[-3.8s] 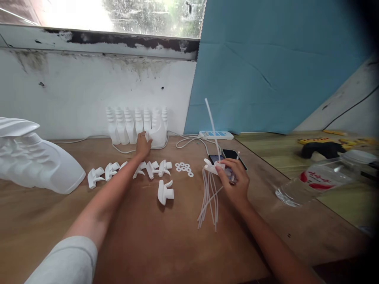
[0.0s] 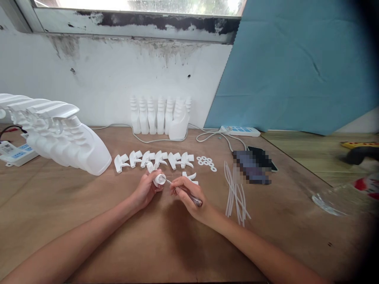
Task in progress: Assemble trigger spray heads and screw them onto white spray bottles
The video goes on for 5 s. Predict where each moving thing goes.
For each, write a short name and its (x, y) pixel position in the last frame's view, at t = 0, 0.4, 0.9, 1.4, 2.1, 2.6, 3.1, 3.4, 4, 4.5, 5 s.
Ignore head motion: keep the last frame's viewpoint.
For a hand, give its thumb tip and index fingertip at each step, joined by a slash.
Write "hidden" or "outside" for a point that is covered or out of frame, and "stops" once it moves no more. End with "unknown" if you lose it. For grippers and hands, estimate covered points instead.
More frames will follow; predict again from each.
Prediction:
white trigger spray head: (158, 177) (159, 181) (163, 186) (161, 185) (161, 185) (159, 172) (169, 178) (174, 192) stops
small clear-handled screwdriver: (189, 195) (191, 194) (197, 195) (193, 193) (194, 214) (231, 166) (232, 166) (236, 166) (229, 168) (235, 167) (240, 166)
white ring gasket: (161, 179) (160, 183) (165, 190) (161, 189) (165, 186) (213, 170) (216, 172) (212, 170) stops
white trigger spray head: (63, 112) (63, 112) (63, 112) (63, 112) (63, 112) (63, 112) (63, 112) (63, 112) (63, 112) (63, 112) (89, 108)
left hand: (162, 170)/(162, 176) (165, 173)/(159, 181) (172, 179)/(163, 181) (170, 179)/(165, 184) (169, 177)/(165, 184) (166, 176)/(163, 170) (172, 183)/(171, 173) (173, 185)/(172, 175) (157, 173)/(158, 170) (97, 157)/(70, 150) (103, 158)/(83, 150)
right hand: (179, 190)/(172, 190) (182, 188)/(176, 190) (186, 194)/(183, 198) (184, 191)/(180, 193) (180, 205)/(167, 202) (220, 163)/(212, 168) (220, 164)/(214, 168) (223, 164)/(217, 168) (215, 165)/(211, 171) (220, 161)/(214, 165) (228, 153)/(220, 155)

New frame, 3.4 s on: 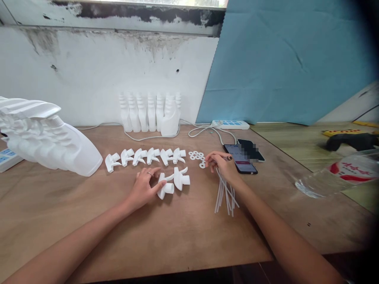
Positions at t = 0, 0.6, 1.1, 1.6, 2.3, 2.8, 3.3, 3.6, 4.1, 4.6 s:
small clear-handled screwdriver: (224, 159) (218, 160) (223, 160) (227, 158) (207, 176) (216, 168) (256, 154) (244, 155) (225, 167) (201, 182)
white plastic bottle: (79, 151) (79, 151) (78, 149) (81, 147) (132, 164) (155, 178) (134, 109) (151, 120) stops
white trigger spray head: (42, 111) (42, 111) (42, 111) (70, 106) (195, 182) (207, 168) (253, 137) (238, 143) (263, 141) (187, 179)
translucent dip tube: hidden hidden hidden hidden hidden hidden (226, 93) (206, 112) (257, 99) (181, 144)
left hand: (165, 181)/(163, 171) (147, 170)/(149, 167) (85, 157)/(55, 152) (91, 158)/(68, 152) (131, 176)/(141, 178) (144, 188)/(155, 172) (130, 117)/(124, 108) (149, 124)/(145, 118) (147, 128)/(143, 121) (178, 206)/(177, 173)
right hand: (211, 157)/(207, 161) (204, 158)/(201, 165) (209, 154)/(204, 159) (216, 146)/(209, 149) (185, 181)/(184, 176) (201, 175)/(195, 173) (244, 137)/(258, 132) (230, 144)/(237, 139) (256, 135)/(266, 142) (184, 182)/(187, 172)

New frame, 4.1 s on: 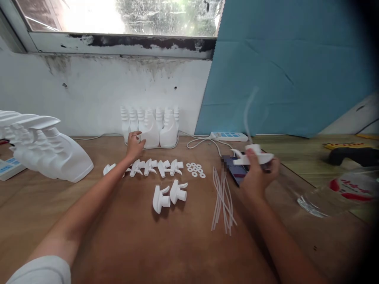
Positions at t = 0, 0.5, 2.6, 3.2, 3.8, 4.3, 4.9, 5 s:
small clear-handled screwdriver: (218, 182) (193, 197) (216, 212) (168, 198) (160, 196) (166, 215) (161, 227) (161, 224)
white trigger spray head: (253, 157) (175, 196) (130, 193) (128, 195) (131, 198) (129, 203) (131, 201) (131, 199)
translucent dip tube: (246, 117) (174, 158) (208, 187) hidden hidden hidden hidden hidden
white ring gasket: hidden hidden hidden (135, 190) (138, 195) (136, 199) (139, 195) (140, 192)
left hand: (145, 140)/(142, 133) (169, 222)/(169, 187) (140, 179)/(136, 187) (138, 183)/(137, 186) (139, 187)/(139, 190) (138, 189)/(138, 192) (140, 184)/(141, 191) (139, 181)/(143, 189)
right hand: (248, 150)/(258, 158) (177, 196)/(178, 187) (205, 204)/(202, 206) (161, 188)/(152, 198) (147, 198)/(145, 202) (155, 213)/(143, 216) (151, 217)/(139, 212) (153, 215)/(141, 211)

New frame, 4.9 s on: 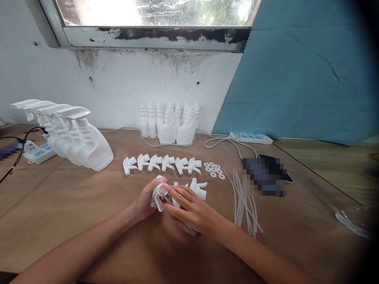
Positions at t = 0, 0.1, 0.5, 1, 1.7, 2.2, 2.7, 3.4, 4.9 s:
small clear-handled screwdriver: (186, 223) (185, 221) (204, 203) (235, 181) (230, 181) (234, 180) (241, 180) (239, 181) (239, 183)
white trigger spray head: (159, 195) (158, 192) (158, 187) (158, 181) (159, 183) (161, 180) (165, 191) stops
white ring gasket: (163, 189) (164, 187) (188, 181) (214, 174) (213, 177) stops
left hand: (163, 178)/(164, 185) (163, 176)/(165, 184) (160, 172)/(163, 179) (162, 172)/(163, 174) (164, 175)/(164, 179) (165, 179)/(165, 175) (164, 200)/(173, 193) (163, 205)/(166, 195) (96, 151)/(76, 146)
right hand: (175, 213)/(163, 206) (176, 211)/(165, 205) (198, 195)/(185, 191) (222, 177)/(214, 178) (218, 177)/(210, 173) (221, 174)/(217, 179) (227, 172)/(223, 179) (225, 173)/(224, 181) (226, 173)/(224, 183)

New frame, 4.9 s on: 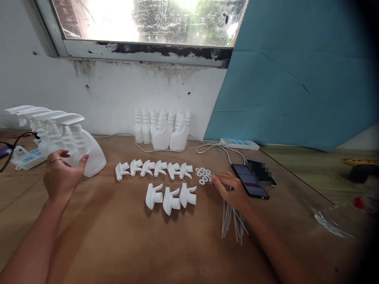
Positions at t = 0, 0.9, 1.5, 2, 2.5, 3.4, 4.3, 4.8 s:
small clear-handled screwdriver: (224, 186) (221, 175) (244, 199) (296, 176) (277, 173) (216, 218) (260, 181) (254, 185)
white plastic bottle: (89, 154) (145, 165) (150, 198) (141, 129) (144, 132) stops
white trigger spray head: (70, 120) (208, 181) (229, 185) (290, 160) (266, 159) (202, 201) (162, 239) (163, 220)
translucent dip tube: hidden hidden hidden (279, 102) (251, 114) (188, 168) (213, 183) (225, 190)
left hand: (88, 156)/(68, 152) (142, 184)/(150, 188) (139, 175)/(147, 179) (136, 135)/(135, 130) (139, 139)/(137, 131) (191, 230)/(186, 184) (170, 239)/(175, 244) (162, 201)/(173, 213)
right hand: (212, 177)/(211, 186) (200, 172)/(196, 181) (229, 183)/(217, 184) (274, 156)/(290, 155) (256, 158)/(265, 155) (200, 202)/(201, 187) (256, 171)/(248, 175) (232, 182)/(234, 196)

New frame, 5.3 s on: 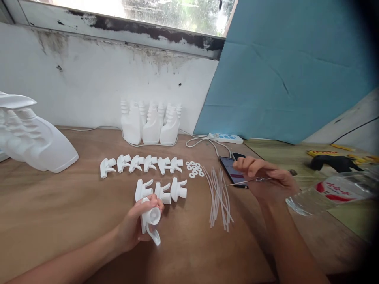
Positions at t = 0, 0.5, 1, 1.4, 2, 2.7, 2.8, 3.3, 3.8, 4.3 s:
small clear-handled screwdriver: (256, 180) (197, 217) (194, 222) (194, 230) (193, 236) (182, 244) (183, 247) (189, 253) (214, 221) (197, 212)
white trigger spray head: (151, 220) (153, 226) (155, 230) (152, 227) (152, 227) (152, 222) (153, 222) (152, 219) (140, 195) (120, 184)
white ring gasket: (155, 215) (157, 218) (160, 225) (157, 221) (157, 221) (156, 215) (157, 216) (158, 212) (170, 207) (170, 207)
left hand: (157, 201)/(155, 212) (161, 207)/(161, 211) (166, 212)/(162, 215) (162, 208)/(161, 211) (162, 208)/(160, 212) (160, 205)/(158, 209) (160, 205)/(159, 210) (158, 198)/(158, 210) (141, 177)/(143, 186) (127, 184)/(127, 179)
right hand: (271, 168)/(253, 178) (184, 222)/(181, 223) (182, 228)/(184, 230) (177, 229)/(181, 235) (179, 231)/(182, 239) (175, 240)/(173, 248) (174, 241)/(173, 251) (174, 241)/(158, 232) (199, 204)/(186, 199) (179, 205)/(178, 221)

